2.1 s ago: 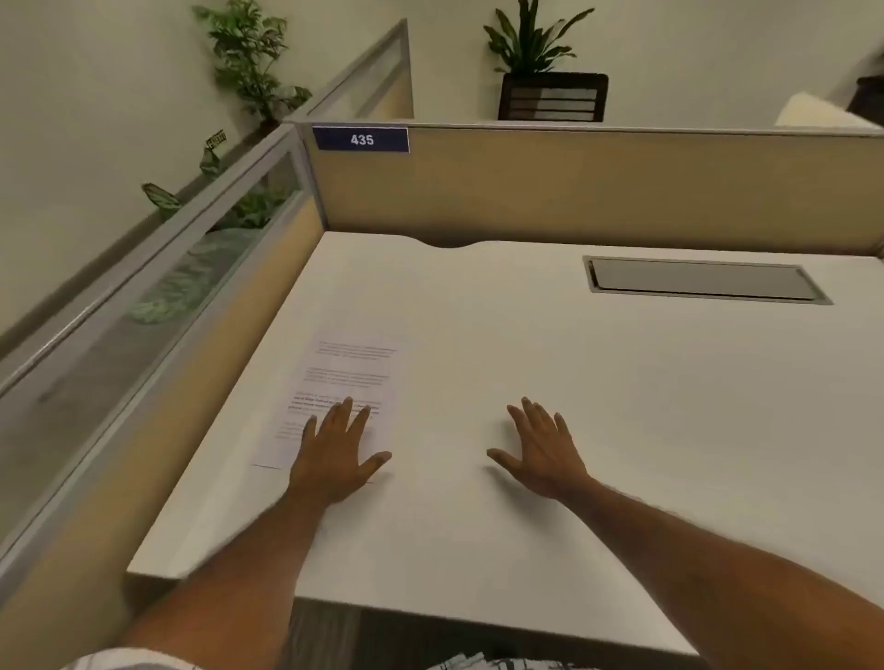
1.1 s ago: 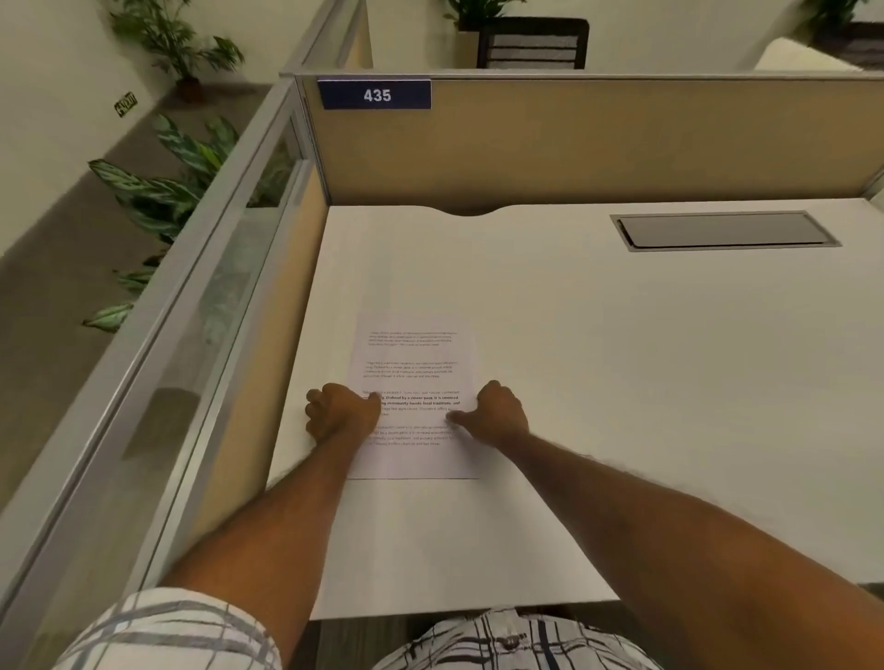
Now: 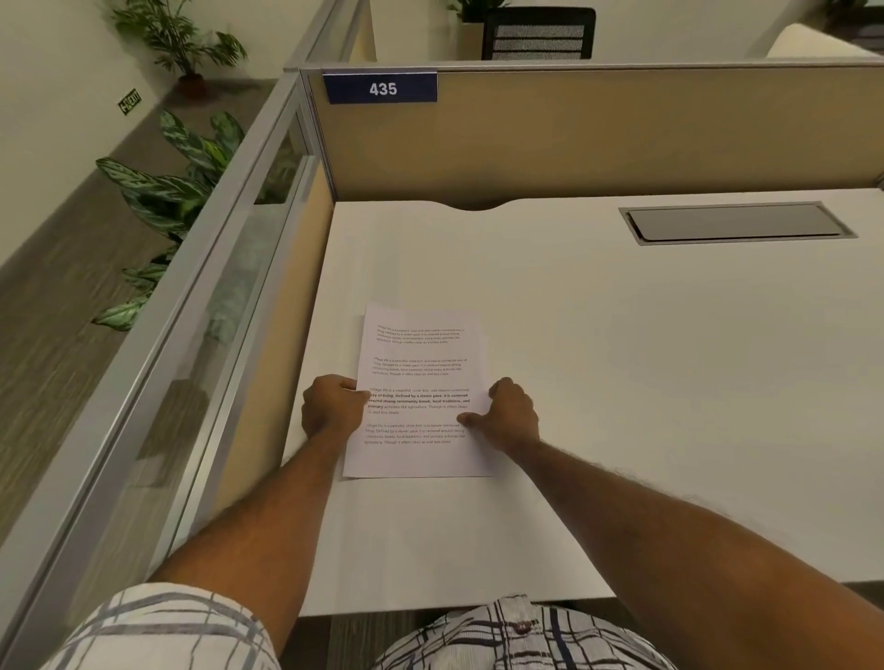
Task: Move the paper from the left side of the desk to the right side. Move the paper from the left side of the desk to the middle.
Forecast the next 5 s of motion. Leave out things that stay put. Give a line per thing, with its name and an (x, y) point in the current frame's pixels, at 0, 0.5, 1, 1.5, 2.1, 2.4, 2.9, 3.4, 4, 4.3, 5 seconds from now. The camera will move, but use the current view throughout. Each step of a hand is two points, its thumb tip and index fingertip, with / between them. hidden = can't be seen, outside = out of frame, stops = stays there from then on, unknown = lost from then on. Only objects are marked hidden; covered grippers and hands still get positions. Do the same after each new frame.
printed paper sheet: (418, 394) (419, 394) (420, 394) (425, 369) (544, 355) (633, 359) (760, 381) (863, 393) outside outside outside
left hand: (368, 394)/(358, 387) (366, 393)/(360, 393) (364, 393)/(360, 392) (365, 378)/(359, 380) (486, 363)/(476, 358) (583, 366)/(573, 356) (722, 387)/(709, 367) (838, 403)/(808, 377) outside outside outside/(814, 346)
right hand: (459, 417)/(492, 398) (458, 417)/(491, 395) (458, 417)/(492, 395) (476, 379)/(505, 370) (600, 376)/(604, 376) (697, 375)/(699, 375) (838, 390)/(837, 383) outside outside outside outside

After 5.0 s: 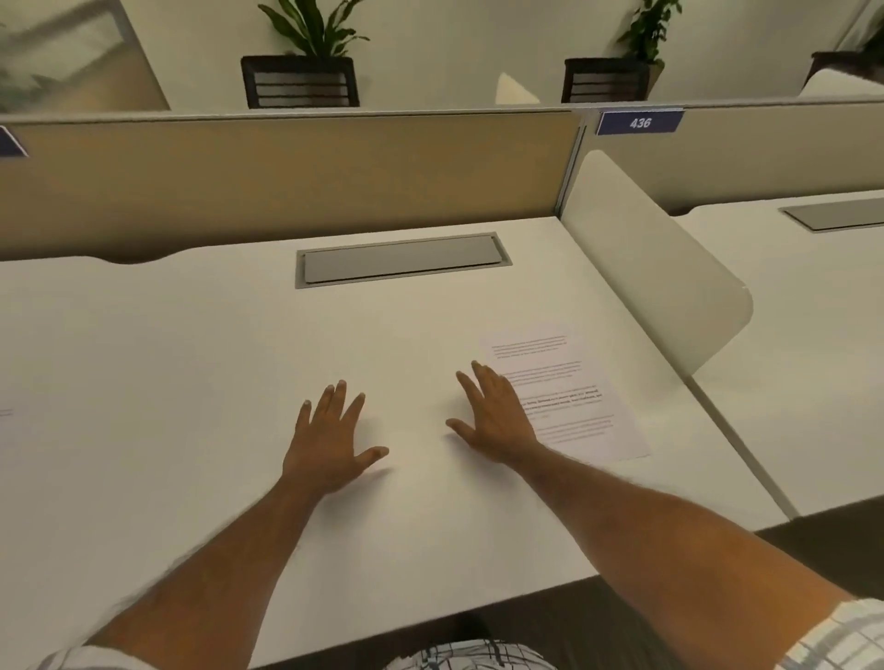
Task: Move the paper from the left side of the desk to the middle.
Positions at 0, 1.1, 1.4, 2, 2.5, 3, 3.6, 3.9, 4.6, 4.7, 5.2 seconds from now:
printed paper sheet: (7, 449) (7, 449) (7, 449) (2, 487) outside outside outside (3, 438) (252, 439) (283, 441) (355, 445)
left hand: (385, 444)/(358, 390) outside outside outside outside outside outside outside (154, 464)/(154, 464) (192, 463)/(192, 464) (297, 475)/(286, 455)
right hand: (451, 419)/(464, 372) (74, 506)/(93, 443) outside/(6, 464) outside outside outside outside/(10, 448) outside/(50, 460) (277, 462)/(292, 456) (316, 458)/(331, 454) (404, 452)/(416, 443)

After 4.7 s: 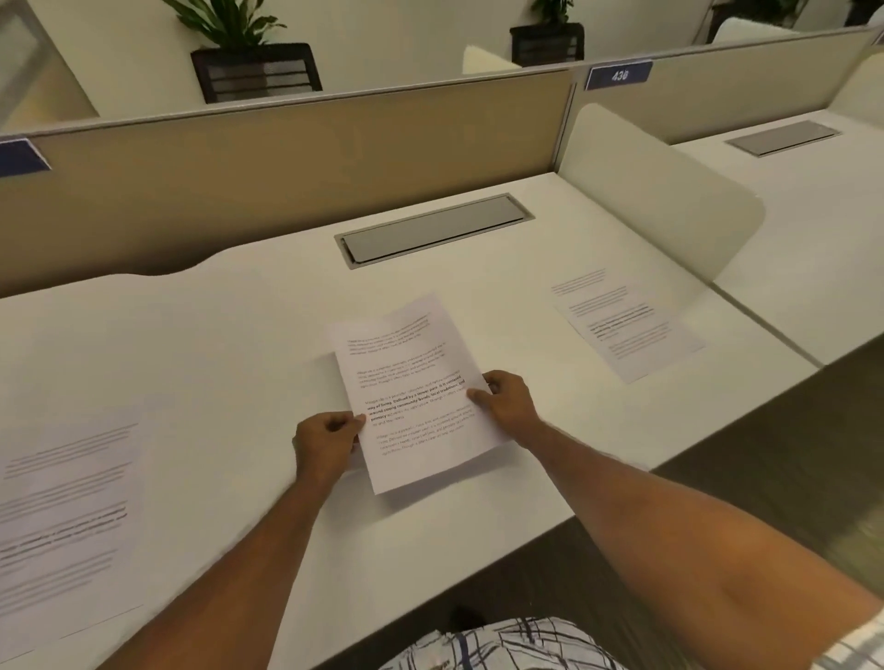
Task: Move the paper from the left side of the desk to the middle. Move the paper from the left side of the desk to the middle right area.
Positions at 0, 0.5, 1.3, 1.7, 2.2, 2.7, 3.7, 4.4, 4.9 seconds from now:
printed paper sheet: (414, 394) (477, 384) (480, 376) stops
printed paper sheet: (58, 525) (58, 525) (58, 525) (58, 525) (58, 525) (58, 525) (117, 496) (278, 443) (304, 447)
left hand: (361, 419)/(358, 421) (449, 413)/(427, 402) (460, 417)/(418, 374) (332, 436)/(287, 396) (126, 539)/(65, 505) (8, 566)/outside outside (177, 492)/(163, 481) (260, 515)/(242, 463)
right hand: (469, 393)/(473, 390) (528, 378)/(532, 371) (508, 376)/(519, 352) (400, 406)/(410, 361) (200, 505)/(222, 432) (104, 568)/(145, 485) (121, 532)/(176, 447) (298, 452)/(323, 419) (330, 445)/(349, 412)

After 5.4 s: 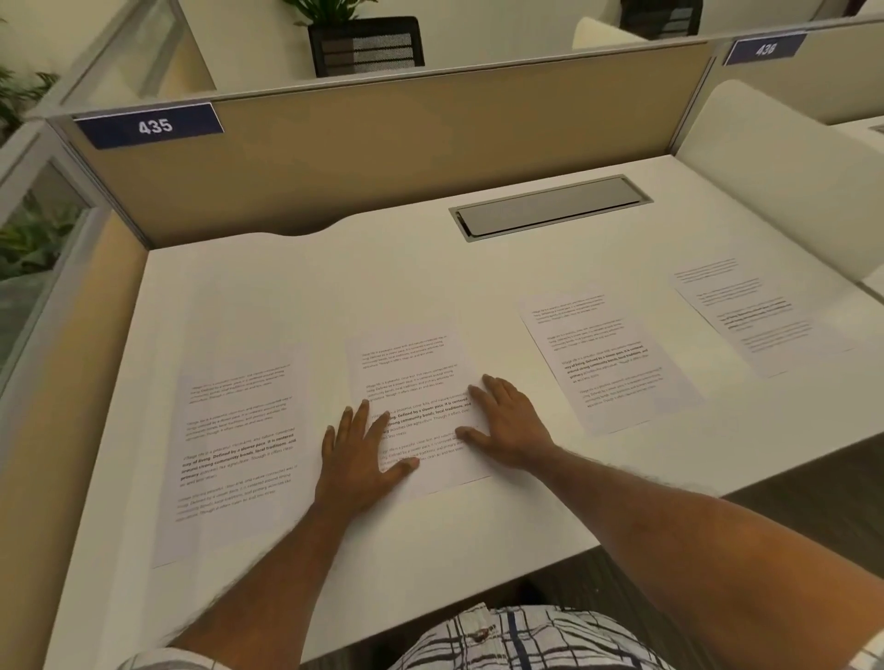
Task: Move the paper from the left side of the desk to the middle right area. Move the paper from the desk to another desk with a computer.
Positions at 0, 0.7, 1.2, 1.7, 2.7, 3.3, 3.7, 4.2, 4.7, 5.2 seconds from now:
printed paper sheet: (750, 312) (750, 312) (750, 312) (750, 312) (756, 314) (775, 304) (877, 289) outside outside outside
left hand: (416, 457)/(383, 409) (536, 411)/(489, 363) (610, 392)/(558, 347) (704, 348)/(641, 317) (785, 329)/(709, 301) (768, 311)/(706, 287) (843, 273)/(796, 259) outside outside outside
right hand: (461, 426)/(474, 383) (569, 403)/(580, 361) (637, 387)/(645, 347) (750, 332)/(753, 307) (781, 304)/(791, 284) (818, 292)/(820, 288) outside outside outside outside

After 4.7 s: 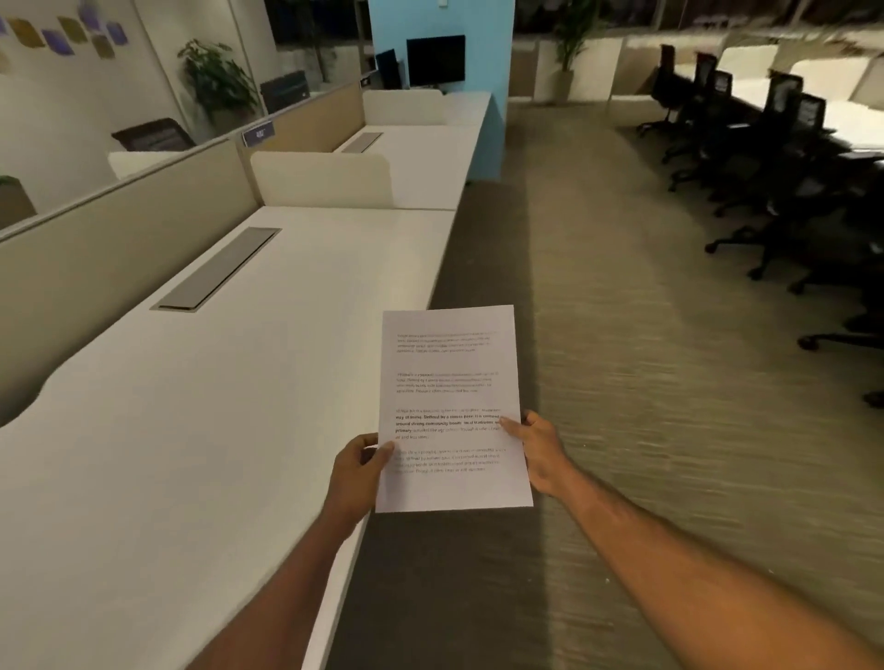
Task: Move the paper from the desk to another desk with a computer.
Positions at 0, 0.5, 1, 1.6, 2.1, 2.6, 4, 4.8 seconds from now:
printed paper sheet: (450, 407) (505, 314) (525, 238) (543, 185) (531, 157) (529, 133) (495, 100) (468, 100)
left hand: (390, 444)/(390, 440) (462, 320)/(463, 323) (492, 233)/(495, 238) (515, 183)/(517, 185) (508, 155)/(511, 156) (509, 131)/(512, 132) (482, 101)/(484, 101) (465, 103)/(466, 104)
right hand: (498, 426)/(499, 421) (539, 328)/(539, 326) (551, 247)/(552, 248) (563, 192)/(564, 193) (547, 164)/(546, 166) (542, 138)/(543, 140) (508, 101)/(508, 102) (473, 97)/(472, 99)

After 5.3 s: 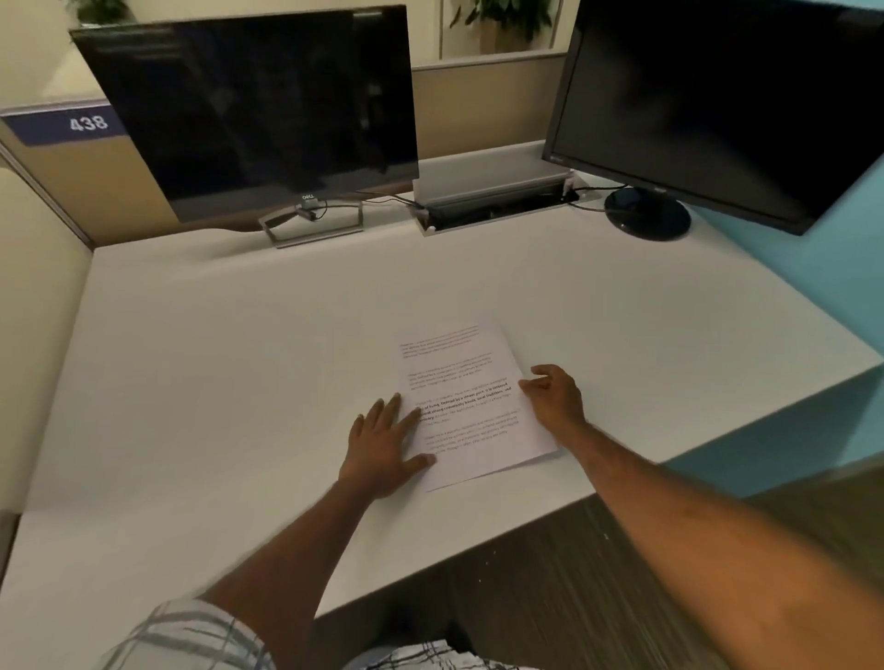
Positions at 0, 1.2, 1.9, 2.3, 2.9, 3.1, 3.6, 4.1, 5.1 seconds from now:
left hand: (437, 456)/(414, 406) (344, 457)/(307, 406) outside outside unknown
right hand: (521, 383)/(530, 375) (413, 407)/(419, 365) outside outside outside outside unknown

